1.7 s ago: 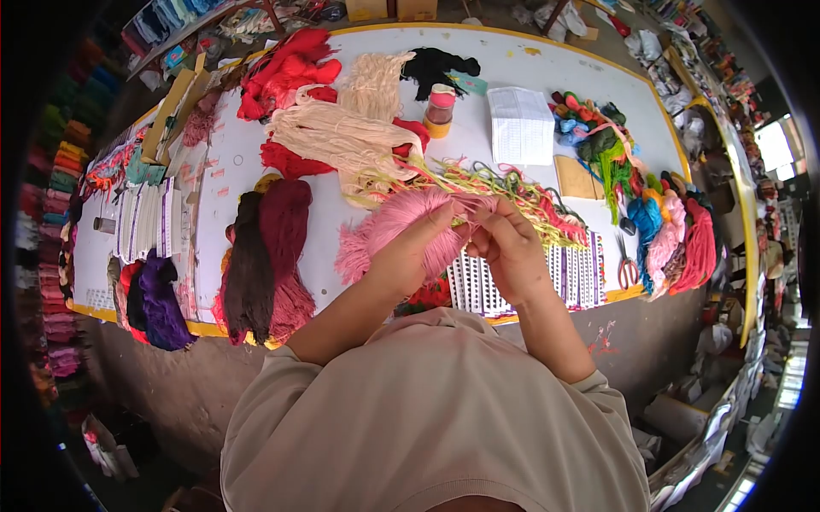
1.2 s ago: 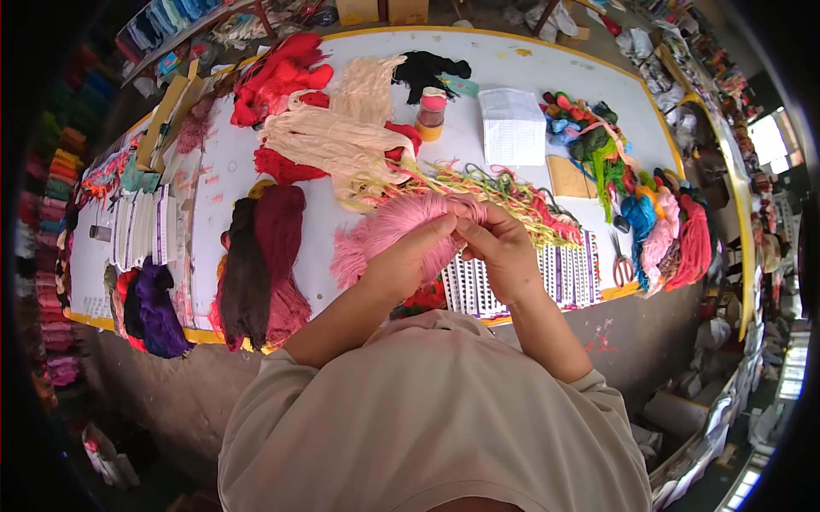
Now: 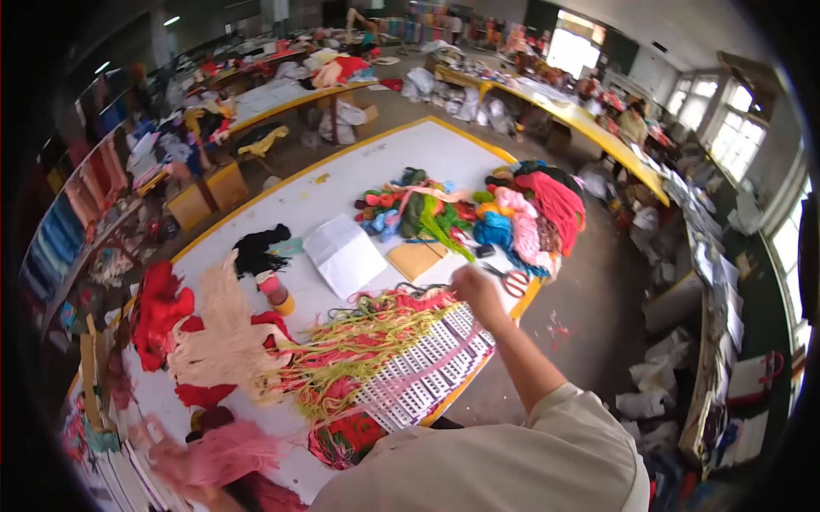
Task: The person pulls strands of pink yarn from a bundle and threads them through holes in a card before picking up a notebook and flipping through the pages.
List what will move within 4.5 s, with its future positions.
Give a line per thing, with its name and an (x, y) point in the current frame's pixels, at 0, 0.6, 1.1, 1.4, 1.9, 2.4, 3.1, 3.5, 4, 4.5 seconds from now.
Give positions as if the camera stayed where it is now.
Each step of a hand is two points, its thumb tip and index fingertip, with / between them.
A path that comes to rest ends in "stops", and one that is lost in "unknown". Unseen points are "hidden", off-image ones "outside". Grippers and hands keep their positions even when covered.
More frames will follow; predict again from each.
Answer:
pink yarn bundle: (231, 453) (281, 437) (275, 439) (245, 459) (298, 431) (298, 428) (295, 418) (300, 422) (265, 449) (279, 425)
pink yarn strand: (416, 372) (408, 370) (402, 369) (488, 295) (403, 354) (402, 355) (396, 353) (391, 361) (305, 422) hidden
left hand: (156, 467)/(147, 431) (332, 434)/(343, 432) (219, 453)/(229, 446) (197, 488)/(200, 481) (356, 398)/(359, 404) (358, 400)/(360, 405) (340, 396)/(346, 397) (347, 403)/(353, 407) (236, 462)/(241, 459) (282, 411)/(293, 393)
right hand: (461, 280)/(458, 283) (347, 427)/(349, 423) (434, 310)/(424, 303) (537, 211)/(536, 213) (360, 380)/(361, 380) (355, 388)/(354, 384) (360, 391)/(357, 388) (364, 396)/(357, 386) (367, 401)/(357, 389) (305, 408)/(305, 408)

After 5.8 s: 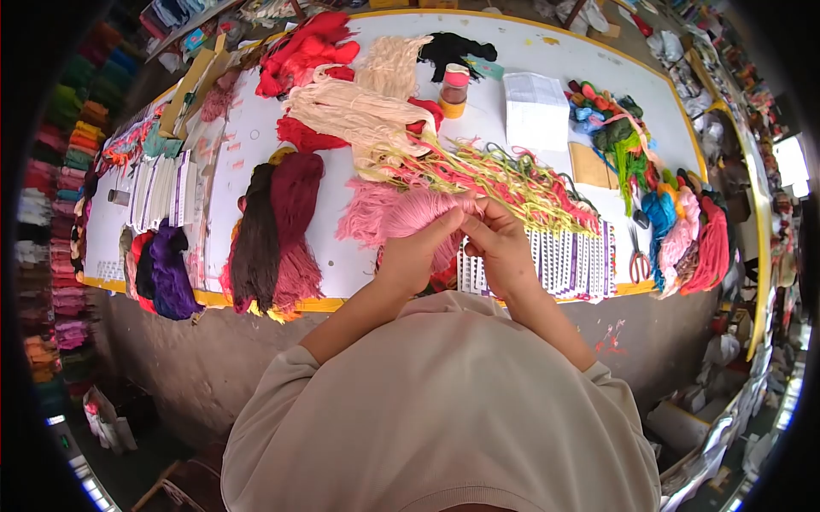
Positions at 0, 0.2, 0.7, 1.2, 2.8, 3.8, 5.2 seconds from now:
pink yarn bundle: (404, 214) (401, 215) (400, 217) (404, 219) (350, 204) (395, 210) (359, 207)
pink yarn strand: hidden hidden hidden hidden (582, 261) (545, 236) (401, 204)
left hand: (452, 208)/(468, 198) (442, 204)/(462, 199) (439, 204)/(464, 204) (446, 207)/(469, 204) (365, 194)/(375, 191) (448, 221)/(453, 231) (331, 198)/(336, 200)
right hand: (462, 216)/(462, 212) (474, 214)/(476, 213) (470, 215)/(467, 215) (464, 222)/(460, 216) (602, 224)/(599, 217) (475, 225)/(477, 225) (472, 237)/(474, 220)

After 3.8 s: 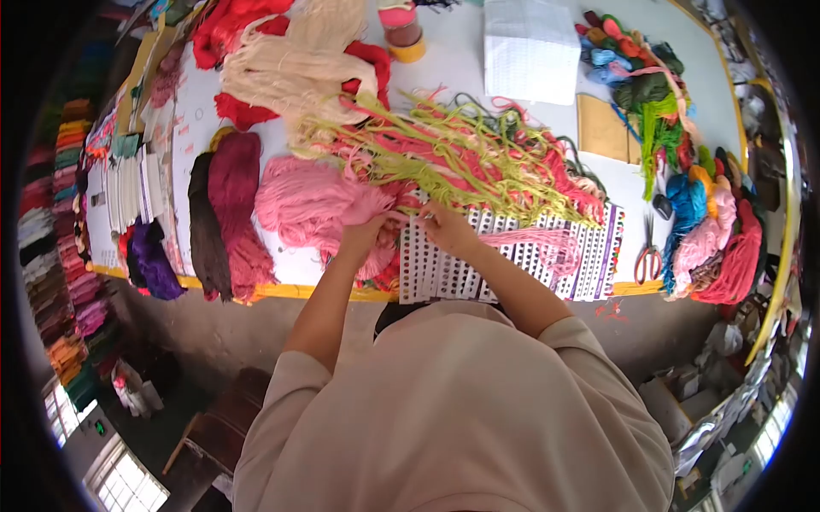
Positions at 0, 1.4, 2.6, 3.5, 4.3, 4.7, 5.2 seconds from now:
pink yarn bundle: (320, 207) (257, 234) (243, 310) (284, 326) (242, 305) (247, 288) (243, 285)
pink yarn strand: (519, 237) (305, 221) hidden hidden hidden hidden hidden
left hand: (388, 214)/(397, 224) (223, 234)/(232, 230) (295, 314)/(310, 294) (296, 327)/(328, 302) (278, 311)/(313, 290) (293, 297)/(318, 268) (285, 280)/(316, 267)
right hand: (421, 220)/(426, 217) (413, 240)/(418, 215) (315, 330)/(310, 326) (329, 316)/(325, 306) (314, 319)/(311, 311) (314, 305)/(311, 299) (327, 294)/(323, 285)

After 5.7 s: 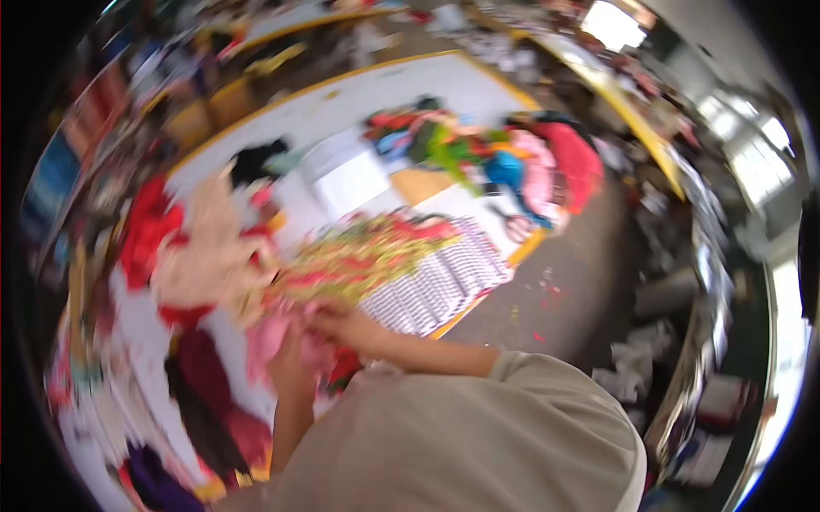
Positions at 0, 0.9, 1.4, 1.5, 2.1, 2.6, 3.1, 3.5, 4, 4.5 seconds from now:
pink yarn bundle: (284, 339) (230, 386) (273, 348) (274, 347) (288, 341) (286, 341) (285, 332) (285, 336) (252, 350) (269, 328)
pink yarn strand: hidden (437, 269) (474, 244) (455, 254) (416, 269) (411, 272) (405, 272) (402, 278) (283, 330) hidden
left hand: (298, 325)/(306, 311) (136, 398)/(132, 391) (272, 331)/(282, 317) (296, 323)/(304, 316) (348, 307)/(352, 312) (336, 314)/(342, 317) (343, 306)/(346, 302) (329, 316)/(331, 318) (217, 361)/(224, 361) (286, 314)/(304, 289)
right hand: (310, 318)/(306, 316) (527, 192)/(524, 194) (431, 228)/(432, 229) (404, 249)/(405, 252) (354, 302)/(353, 302) (354, 301)/(355, 300) (355, 305)/(354, 302) (356, 309)/(355, 298) (355, 302)/(350, 290) (311, 307)/(308, 306)

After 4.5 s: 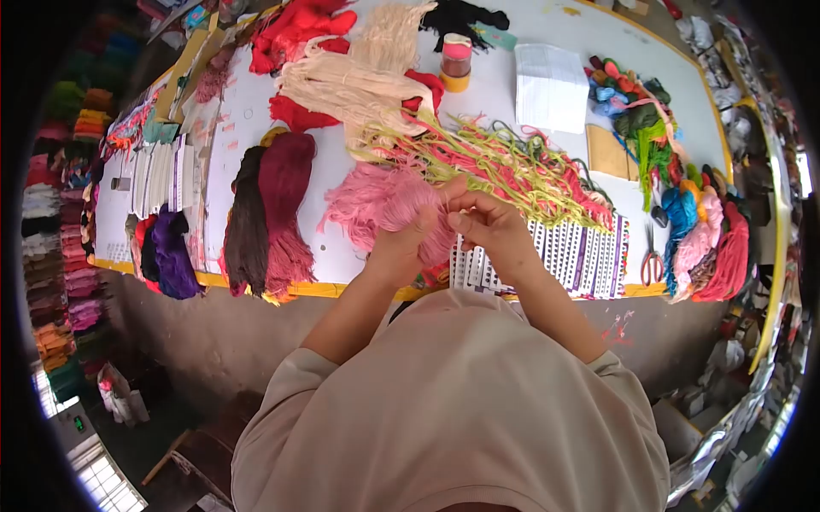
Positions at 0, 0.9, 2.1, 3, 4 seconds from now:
pink yarn bundle: (391, 205) (373, 245) (376, 237) (417, 236) (316, 197)
left hand: (424, 208)/(460, 189) (428, 240)/(462, 224) (433, 228)/(460, 221) (437, 229)/(457, 220) (237, 197)/(224, 175)
right hand: (455, 215)/(452, 210) (443, 257)/(442, 249) (450, 247)/(450, 243) (454, 242)/(447, 226) (707, 280)/(706, 277)

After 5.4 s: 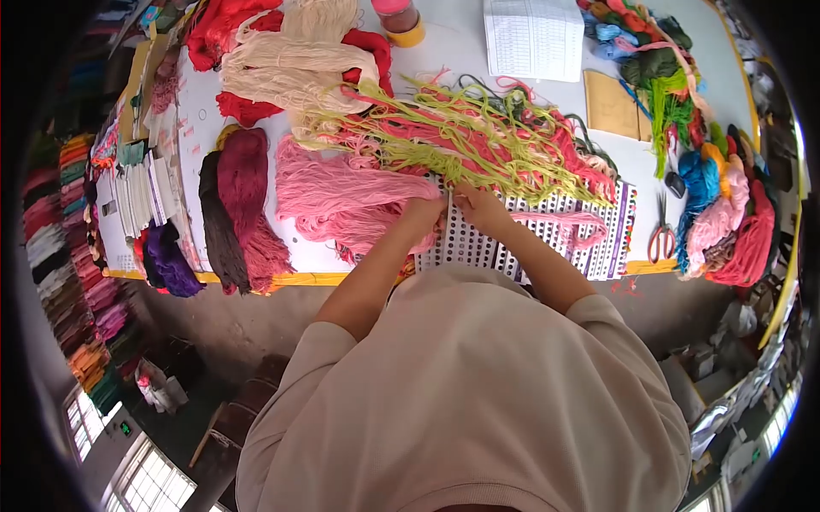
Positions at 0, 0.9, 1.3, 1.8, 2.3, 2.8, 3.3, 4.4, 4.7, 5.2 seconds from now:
pink yarn bundle: (350, 198) (347, 195) (359, 200) (301, 207) (310, 247) (294, 305) (290, 320) stops
pink yarn strand: (553, 219) (552, 213) (547, 217) (362, 202) hidden hidden hidden hidden hidden hidden
left hand: (450, 200)/(448, 213) (437, 190)/(441, 196) (451, 216)/(456, 218) (260, 202)/(267, 204) (355, 253)/(389, 218) (360, 319)/(378, 297) (354, 336)/(365, 320) (351, 322)/(375, 306) (335, 329)/(371, 317) (348, 334)/(372, 323)
right hand: (458, 199)/(459, 196) (461, 201)/(464, 199) (453, 210)/(454, 197) (455, 218)/(461, 198) (388, 261)/(387, 246) (388, 323)/(382, 319) (389, 337)/(380, 335) (387, 339)/(381, 336) (380, 335)/(377, 323) (384, 330)/(382, 329)

